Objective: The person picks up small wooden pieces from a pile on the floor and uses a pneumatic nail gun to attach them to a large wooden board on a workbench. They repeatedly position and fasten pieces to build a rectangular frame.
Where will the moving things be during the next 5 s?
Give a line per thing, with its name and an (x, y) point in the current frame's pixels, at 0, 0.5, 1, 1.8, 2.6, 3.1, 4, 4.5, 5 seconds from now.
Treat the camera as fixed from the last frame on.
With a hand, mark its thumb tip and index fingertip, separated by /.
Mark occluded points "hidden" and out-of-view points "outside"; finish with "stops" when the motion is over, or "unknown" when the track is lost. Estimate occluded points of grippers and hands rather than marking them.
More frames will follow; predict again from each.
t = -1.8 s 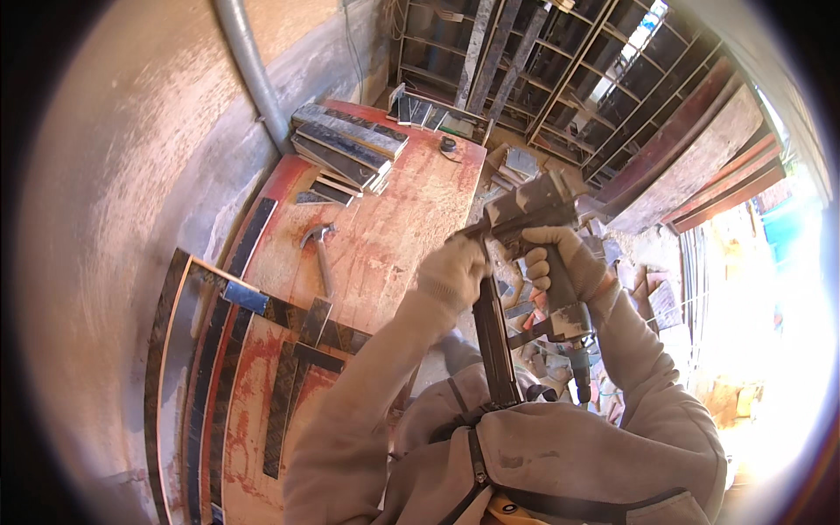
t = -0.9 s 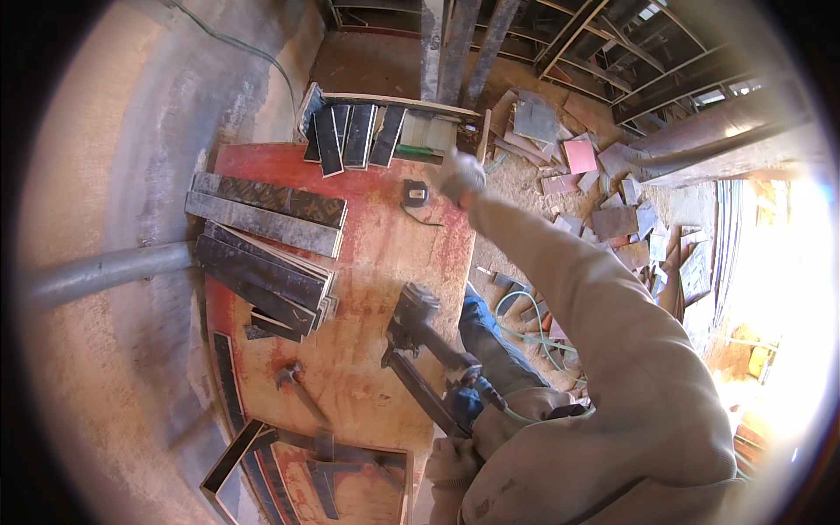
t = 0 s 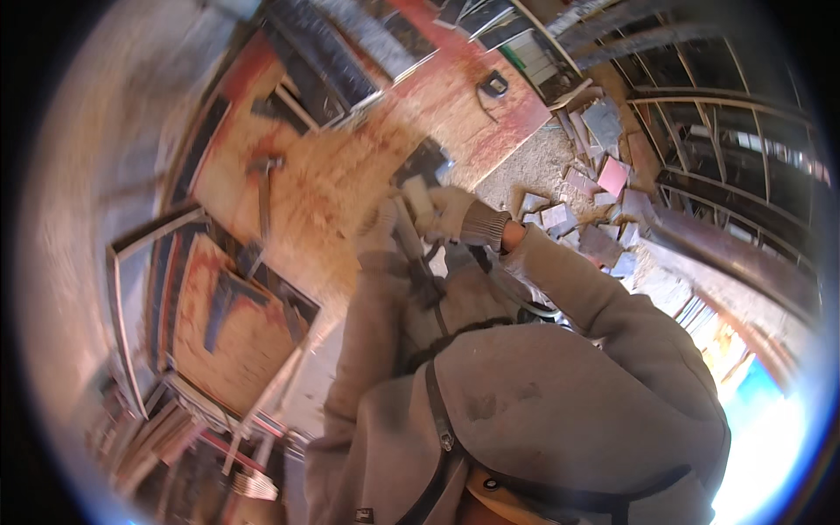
black pneumatic nail gun: (428, 181) (414, 192) (418, 188) (422, 195) (395, 414) (402, 392) (239, 334) (204, 288) (210, 277)
silver strip of nails: (417, 198) (417, 245) (392, 218) hidden hidden hidden hidden hidden hidden
short dark plywood block: (247, 289) (247, 289) (247, 289) (247, 289) (247, 289) (265, 267) (141, 258) (139, 274) (139, 278)
left hand: (384, 203)/(396, 196) (352, 256)/(371, 252) (387, 244)/(401, 236) (422, 254)/(406, 249) (275, 357)/(265, 329) (275, 277)/(277, 274) (145, 260)/(145, 250) (144, 279)/(145, 265) (142, 282)/(151, 253)
right hand: (418, 233)/(424, 226) (420, 249)/(431, 243) (424, 240)/(430, 229) (419, 181)/(427, 194) (358, 453)/(367, 449) (390, 407)/(396, 390) (240, 359)/(236, 357) (195, 301)/(202, 315) (201, 292)/(209, 303)

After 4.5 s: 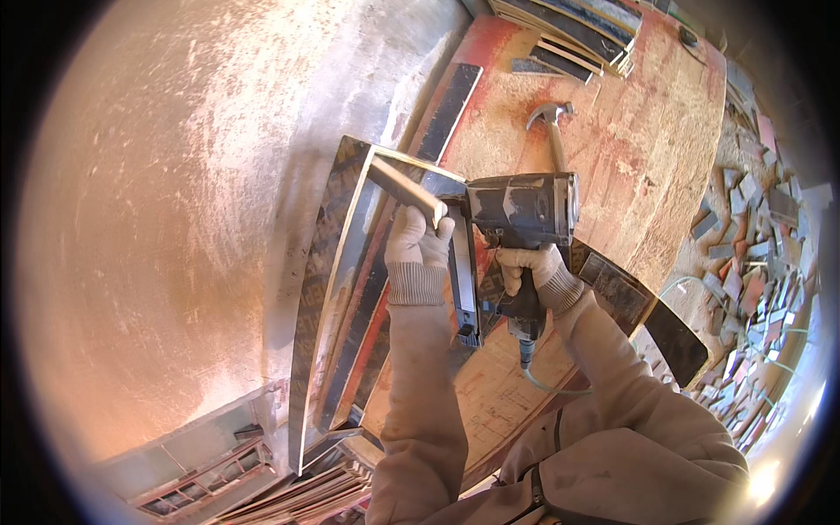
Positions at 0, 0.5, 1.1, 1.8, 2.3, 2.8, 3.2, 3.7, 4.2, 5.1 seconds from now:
black pneumatic nail gun: (514, 236) (518, 225) (499, 217) (458, 210) (448, 214) (434, 217) (429, 217) (505, 251) hidden (394, 75)
left hand: (413, 204)/(413, 189) (414, 201)/(432, 165) (403, 206)/(431, 180) (394, 206)/(337, 146) (393, 200)/(360, 135) (386, 191)/(338, 143) (381, 201)/(306, 130) (390, 185)/(309, 132) (360, 177)/(394, 170) (370, 180)/(400, 183)
right hand: (502, 253)/(514, 274) (506, 245)/(523, 258) (485, 241)/(504, 252) (447, 233)/(462, 243) (440, 237)/(433, 235) (427, 248)/(404, 239) (432, 245)/(410, 237) (498, 268)/(503, 283) unknown

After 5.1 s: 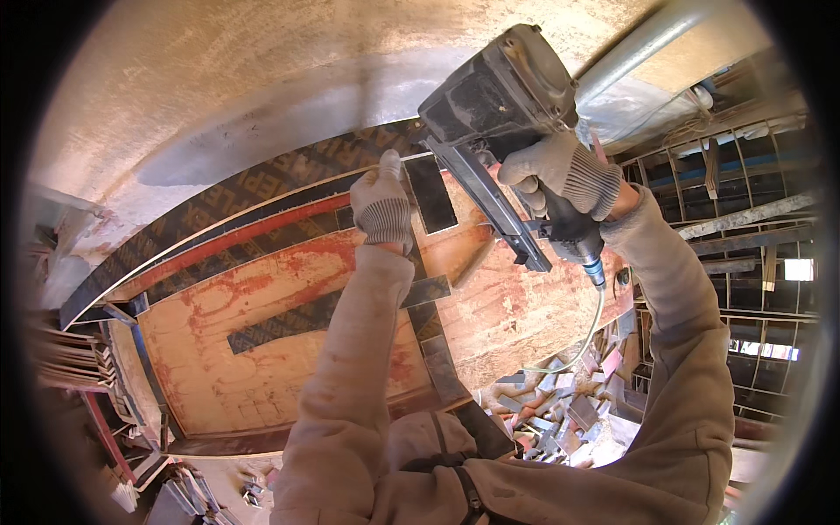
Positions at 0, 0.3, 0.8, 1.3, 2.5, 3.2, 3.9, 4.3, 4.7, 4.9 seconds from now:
black pneumatic nail gun: (509, 138) (513, 131) (517, 129) (604, 328) (553, 378) (550, 371) (546, 365) (547, 359) (543, 350) (541, 346)
long plywood strip with a worn gray face: (299, 319) (299, 319) (299, 319) (311, 318) (303, 412) (444, 502) (544, 401) (530, 376) (514, 360) (513, 356)
left hand: (392, 151)/(404, 177) (392, 150)/(405, 177) (392, 147)/(406, 176) (314, 332)/(296, 294) (273, 337)/(289, 326) (390, 408)/(402, 365) (459, 334)/(483, 327) (463, 341)/(483, 329) stops
right hand: (505, 171)/(519, 181) (512, 166)/(529, 173) (515, 159)/(532, 163) (597, 356)/(593, 356) (546, 403)/(548, 404) unknown

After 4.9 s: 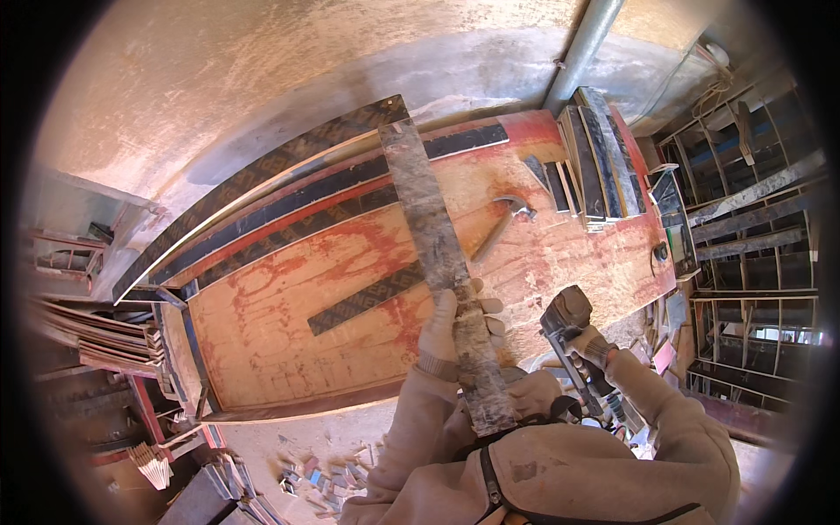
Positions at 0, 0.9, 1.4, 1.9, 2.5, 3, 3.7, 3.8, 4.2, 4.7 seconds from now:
black pneumatic nail gun: (567, 324) (552, 212) (503, 140) (481, 109) (453, 101) (649, 278) (559, 469) (547, 464) (526, 446) (510, 440)
long plywood strip with a worn gray face: (446, 272) (446, 269) (446, 269) (448, 268) (451, 270) (455, 303) (468, 338) (463, 328) (468, 339) (466, 339)
left hand: (446, 293)/(479, 289) (445, 291)/(475, 284) (447, 289)/(478, 282) (450, 288)/(480, 279) (453, 287)/(484, 282) (485, 366)/(507, 343) (447, 351)/(506, 350) (444, 346)/(500, 340) (476, 363)/(510, 358) (482, 363)/(505, 359)
right hand: (566, 350)/(569, 351) (543, 238)/(545, 231) (496, 180)/(511, 183) (480, 147)/(489, 149) (457, 129)/(472, 131) (612, 293)/(613, 304) (539, 475)/(541, 476) (532, 470)/(528, 465) (511, 454)/(509, 449) (497, 445)/(496, 439)

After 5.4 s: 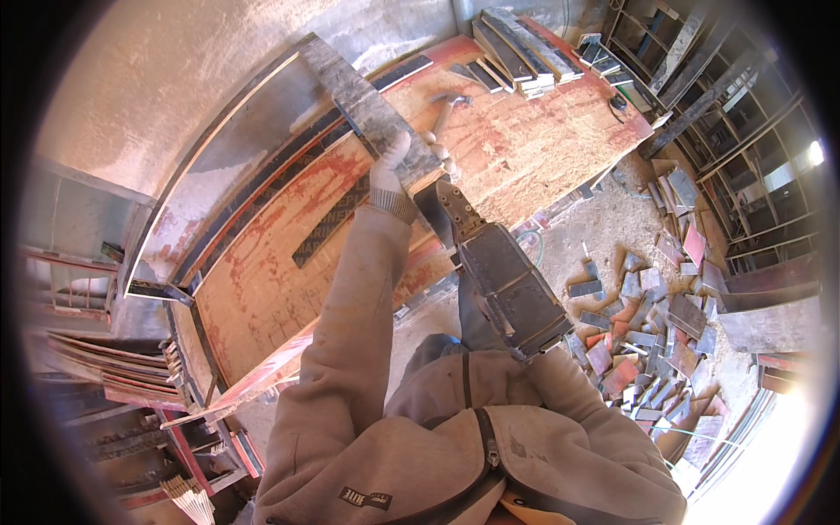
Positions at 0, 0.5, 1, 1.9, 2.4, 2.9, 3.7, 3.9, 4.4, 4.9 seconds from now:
black pneumatic nail gun: (504, 282) (495, 288) (511, 293) (368, 7) (344, 6) (344, 2) (431, 17) (492, 106) (536, 165) (536, 165)
long plywood strip with a worn gray face: (371, 113) (374, 115) (364, 109) (364, 102) (359, 93) (363, 94) (355, 88) stops
claw hammer with wooden handle: (446, 114) (446, 114) (446, 114) (446, 114) (446, 114) (446, 114) (446, 114) (446, 114) (446, 114) (368, 16)
left hand: (398, 133)/(428, 138) (393, 132)/(427, 137) (397, 135)/(431, 141) (351, 72)/(355, 76) (354, 67)/(354, 72) (357, 68)/(357, 74) (352, 65)/(352, 71) (347, 68)/(350, 76) (337, 75)/(344, 84) (346, 69)/(350, 76)
right hand: (485, 289)/(484, 285) (478, 290)/(477, 285) (494, 301)/(493, 295) (362, 16)/(366, 19) (345, 14)/(352, 7) (346, 9)/(349, 4) (420, 29)/(420, 32) (499, 103)/(503, 96) (460, 144)/(476, 127) (373, 17)/(384, 34)

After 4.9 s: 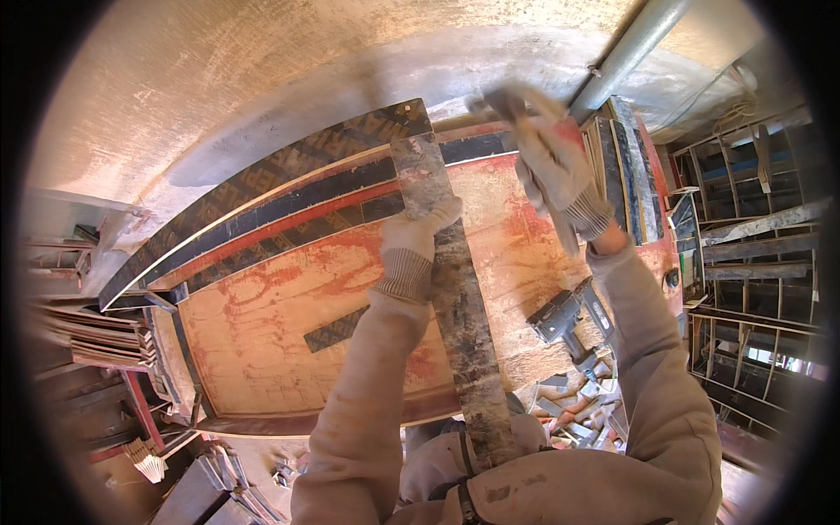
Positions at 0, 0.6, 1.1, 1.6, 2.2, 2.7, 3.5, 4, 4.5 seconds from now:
black pneumatic nail gun: (567, 319) (567, 319) (567, 319) (567, 319) (567, 319) (588, 309) (411, 473) (324, 460) (164, 494)
long plywood strip with a worn gray face: (458, 295) (462, 303) (463, 309) (464, 308) (469, 316) stops
long dark printed plywood strip: (354, 324) (354, 324) (354, 324) (354, 324) (388, 305) (317, 377) (223, 382) (214, 388) (214, 388)
claw hammer with wooden handle: (534, 157) (451, 89) (469, 157) (483, 157) (582, 267) (547, 263) (492, 256) stops
left hand: (450, 203)/(448, 204) (451, 202)/(441, 207) (457, 197)/(449, 198) (457, 200)/(449, 199) (365, 334)/(339, 309) (311, 387)/(333, 390) (224, 386)/(230, 385) (126, 376)/(114, 361) (108, 274)/(122, 256)
right hand: (531, 140)/(524, 162) (423, 81)/(461, 102) (458, 155)/(487, 160) (461, 153)/(475, 145) (564, 275)/(581, 260) (578, 331)/(590, 318) (384, 472)/(397, 464) (315, 471)/(323, 468) (177, 499)/(185, 506)

